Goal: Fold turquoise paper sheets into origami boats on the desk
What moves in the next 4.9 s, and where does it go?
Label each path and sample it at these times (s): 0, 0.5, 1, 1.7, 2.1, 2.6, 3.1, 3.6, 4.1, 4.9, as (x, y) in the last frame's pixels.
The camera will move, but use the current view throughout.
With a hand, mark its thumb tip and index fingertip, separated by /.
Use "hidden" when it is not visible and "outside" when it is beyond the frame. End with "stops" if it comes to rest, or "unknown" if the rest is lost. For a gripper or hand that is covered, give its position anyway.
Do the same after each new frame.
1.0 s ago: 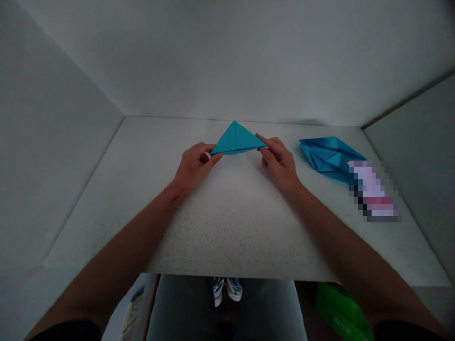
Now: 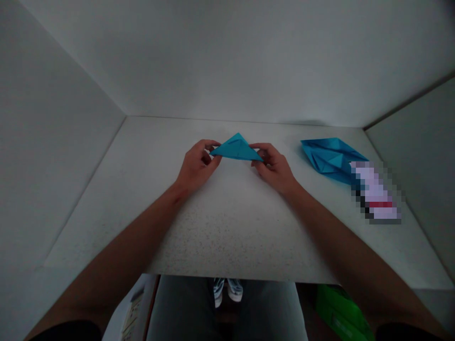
turquoise origami paper sheet: (237, 149) (237, 150) (237, 156) (236, 154) (237, 159) (243, 163) (236, 156) (235, 162) (236, 170) (238, 146)
left hand: (219, 157)/(219, 146) (224, 159)/(228, 142) (221, 166)/(225, 144) (231, 167)/(229, 158) (229, 163)/(232, 156) (237, 176)/(236, 157) (231, 166)/(231, 154) (236, 174)/(233, 156) (234, 158)/(232, 165) (201, 135)/(200, 137)
right hand: (252, 162)/(248, 147) (248, 164)/(250, 134) (242, 174)/(242, 142) (252, 158)/(240, 146) (247, 169)/(244, 146) (243, 175)/(240, 149) (249, 164)/(241, 148) (243, 172)/(244, 153) (248, 164)/(250, 169) (263, 149)/(266, 153)

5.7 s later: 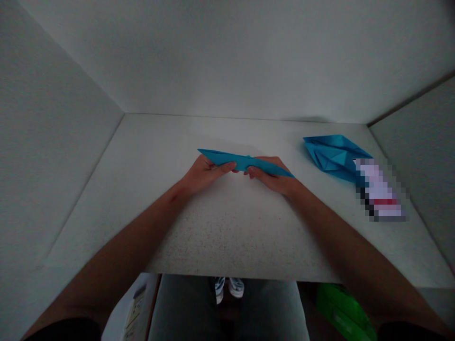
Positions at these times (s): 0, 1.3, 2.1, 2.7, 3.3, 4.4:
turquoise origami paper sheet: (242, 163) (244, 151) (234, 146) (237, 140) (235, 150) hidden
left hand: (236, 166)/(235, 171) (214, 141)/(219, 159) (197, 133)/(215, 132) (179, 127)/(200, 120) (206, 137)/(221, 140) (217, 154)/(210, 139)
right hand: (247, 169)/(249, 177) (288, 135)/(258, 139) (273, 144)/(255, 140) (275, 137)/(259, 139) (259, 154)/(256, 140) (326, 229)/(325, 216)

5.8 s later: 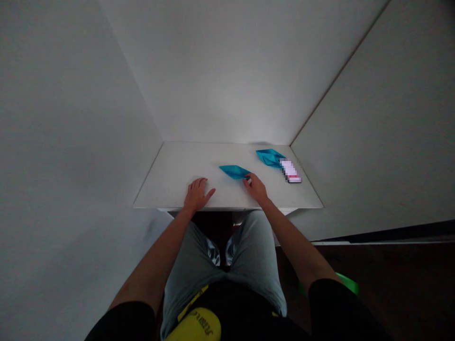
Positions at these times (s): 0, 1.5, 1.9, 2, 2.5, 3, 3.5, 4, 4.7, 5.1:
turquoise origami paper sheet: (234, 171) (226, 180) stops
right hand: (244, 180)/(244, 177) (235, 187)/(235, 182) (235, 186)/(234, 180) (235, 186)/(234, 179) (235, 186)/(235, 177) (234, 185)/(236, 176) (235, 182)/(235, 176) (237, 181)/(235, 180) (236, 181)/(236, 181) (239, 179)/(241, 178)

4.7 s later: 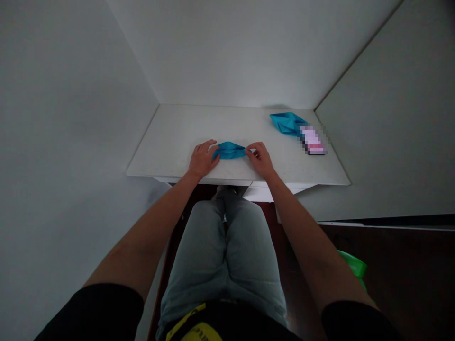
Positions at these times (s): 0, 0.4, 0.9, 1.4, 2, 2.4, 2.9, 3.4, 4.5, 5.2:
turquoise origami paper sheet: (230, 150) (232, 149) (233, 150) (233, 151) (234, 152) (233, 153) (233, 154) (235, 155) (232, 150) (234, 161)
left hand: (218, 155)/(220, 148) (216, 151)/(217, 152) (211, 148)/(214, 150) (207, 145)/(208, 147) (210, 147)/(210, 146) (209, 144)/(207, 146) (216, 152)/(211, 145) (221, 157)/(229, 150) (223, 153)/(225, 152) (234, 165)/(227, 150)
right hand: (245, 150)/(245, 150) (249, 147)/(251, 148) (254, 144)/(256, 146) (258, 142)/(259, 144) (258, 142)/(258, 143) (255, 144)/(257, 142) (248, 150)/(255, 141) (252, 153)/(249, 147) (253, 145)/(255, 143) (242, 153)/(244, 153)

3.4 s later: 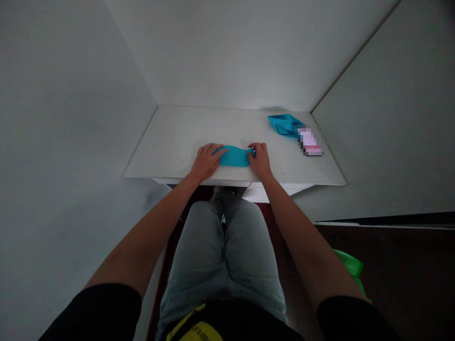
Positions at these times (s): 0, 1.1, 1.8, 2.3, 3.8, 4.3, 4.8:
turquoise origami paper sheet: (233, 156) (230, 151) (233, 162) (235, 161) (241, 166) (237, 164) (229, 155)
left hand: (219, 158)/(227, 151) (221, 154)/(223, 153) (233, 166)/(225, 151) (230, 154)/(227, 153) (239, 152)/(239, 152) (218, 133)/(220, 135) (200, 137)/(199, 139)
right hand: (250, 154)/(247, 148) (251, 146)/(253, 144) (240, 154)/(243, 154) (247, 152)/(253, 145) (247, 149)/(250, 156) (250, 145)/(252, 152) (256, 142)/(256, 148)

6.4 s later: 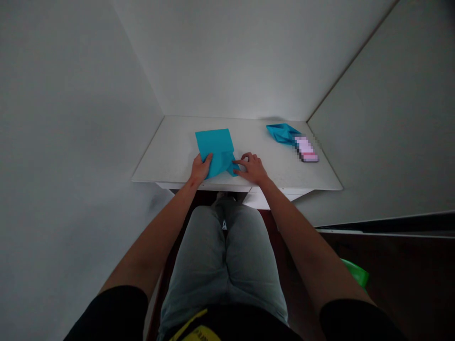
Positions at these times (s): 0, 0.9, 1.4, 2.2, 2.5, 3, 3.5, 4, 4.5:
turquoise origami paper sheet: (217, 152) (210, 160) (205, 161) (202, 161) (196, 161) (176, 156) (173, 154) stops
left hand: (211, 153)/(211, 151) (227, 167)/(220, 155) (219, 166)/(213, 154) (211, 161)/(212, 150) (206, 159)/(207, 153) (185, 154)/(173, 146) (215, 161)/(207, 149) (225, 167)/(219, 152) (225, 166)/(219, 153)
right hand: (232, 170)/(232, 162) (234, 167)/(239, 167) (237, 164)/(237, 161) (238, 166)/(236, 161) (237, 166)/(237, 162) (236, 167)/(237, 163) (235, 166)/(237, 162) (261, 149)/(267, 143) (264, 147)/(273, 141)

